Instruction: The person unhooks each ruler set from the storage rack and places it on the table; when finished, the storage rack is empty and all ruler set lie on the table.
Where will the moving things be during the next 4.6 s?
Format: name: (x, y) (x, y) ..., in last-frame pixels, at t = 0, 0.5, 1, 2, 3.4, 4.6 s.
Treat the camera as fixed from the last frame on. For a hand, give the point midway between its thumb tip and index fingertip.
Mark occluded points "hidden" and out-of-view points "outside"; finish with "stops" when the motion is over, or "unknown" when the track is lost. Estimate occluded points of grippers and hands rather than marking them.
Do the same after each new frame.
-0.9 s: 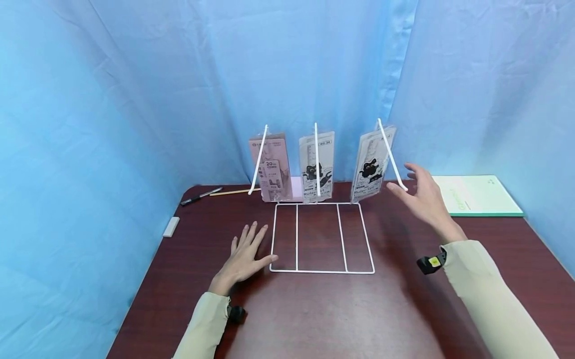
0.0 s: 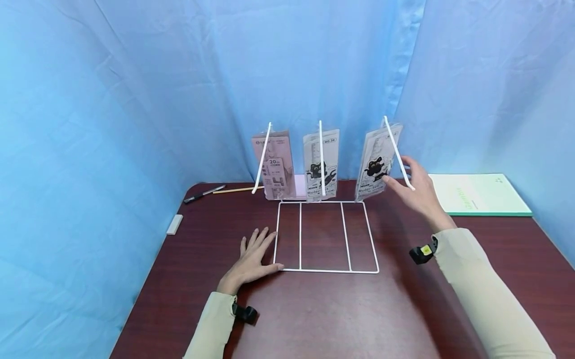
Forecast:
black cat ruler set packet: (377, 164) (377, 164) (374, 165) (374, 166) (378, 172) (381, 180)
right hand: (395, 166) (390, 167) (388, 171) (386, 175) (388, 182) (390, 187)

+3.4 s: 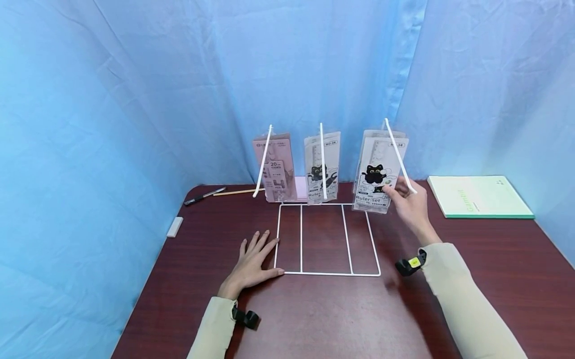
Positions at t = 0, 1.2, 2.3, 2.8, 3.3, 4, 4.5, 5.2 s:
black cat ruler set packet: (379, 175) (382, 182) (385, 187) (386, 190) (387, 193) (388, 199) (390, 203) (393, 209)
right hand: (389, 184) (391, 189) (394, 193) (394, 196) (397, 201) (397, 206) (399, 211) (401, 217)

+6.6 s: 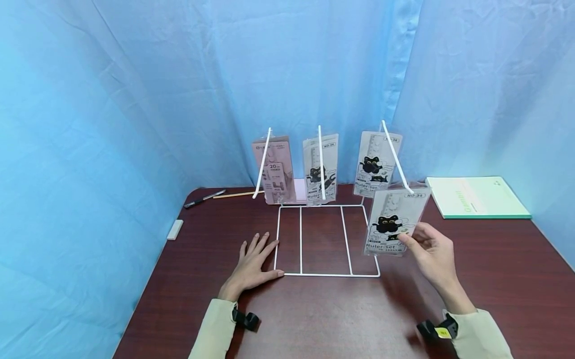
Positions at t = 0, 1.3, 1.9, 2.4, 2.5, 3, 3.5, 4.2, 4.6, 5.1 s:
black cat ruler set packet: (395, 219) (407, 231) (427, 231) (430, 227) (430, 227) (422, 229) (415, 237) (410, 246) (406, 252) (404, 256)
right hand: (404, 230) (415, 243) (431, 243) (436, 240) (436, 239) (432, 237) (426, 242) (419, 251) (418, 254) (416, 257)

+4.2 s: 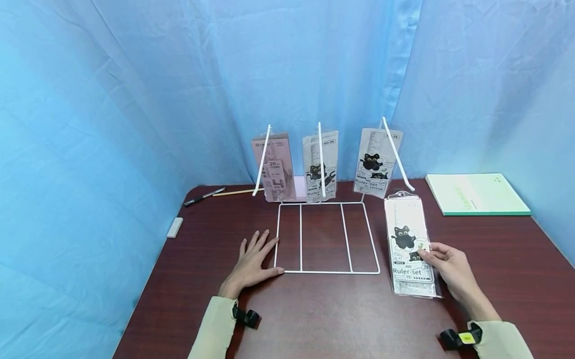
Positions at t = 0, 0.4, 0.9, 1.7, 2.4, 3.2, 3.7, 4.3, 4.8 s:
black cat ruler set packet: (410, 243) (406, 249) (405, 254) (405, 257) stops
right hand: (419, 248) (418, 251) (416, 254) (420, 257) (424, 253) (417, 212) (412, 192) (397, 182) (386, 173)

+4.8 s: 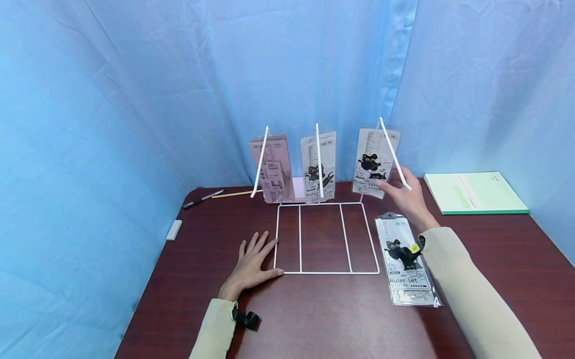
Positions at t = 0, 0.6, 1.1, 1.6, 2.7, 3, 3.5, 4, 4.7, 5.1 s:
black cat ruler set packet: (376, 164) (376, 163) (376, 165) (373, 168) (376, 175) (377, 177) (380, 182) (381, 187) (384, 194) (384, 199)
right hand: (385, 173) (378, 167) (378, 171) (377, 175) (380, 183) (381, 186) (384, 190) (386, 196) (389, 203) (390, 208)

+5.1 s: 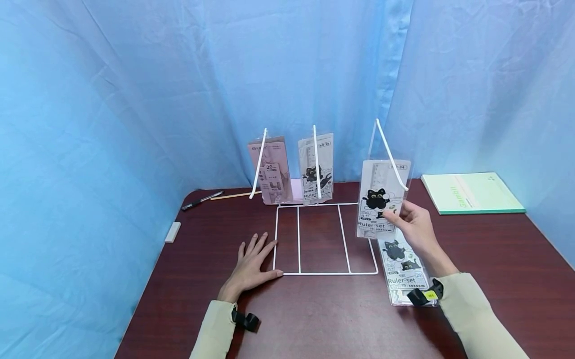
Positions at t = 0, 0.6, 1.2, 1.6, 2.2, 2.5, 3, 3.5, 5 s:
black cat ruler set packet: (382, 199) (384, 206) (387, 214) (389, 218) (393, 225) (394, 229) (398, 233) (417, 238) (460, 243)
right hand: (387, 208) (390, 215) (390, 223) (392, 226) (395, 232) (397, 237) (402, 245) (418, 251) (466, 251)

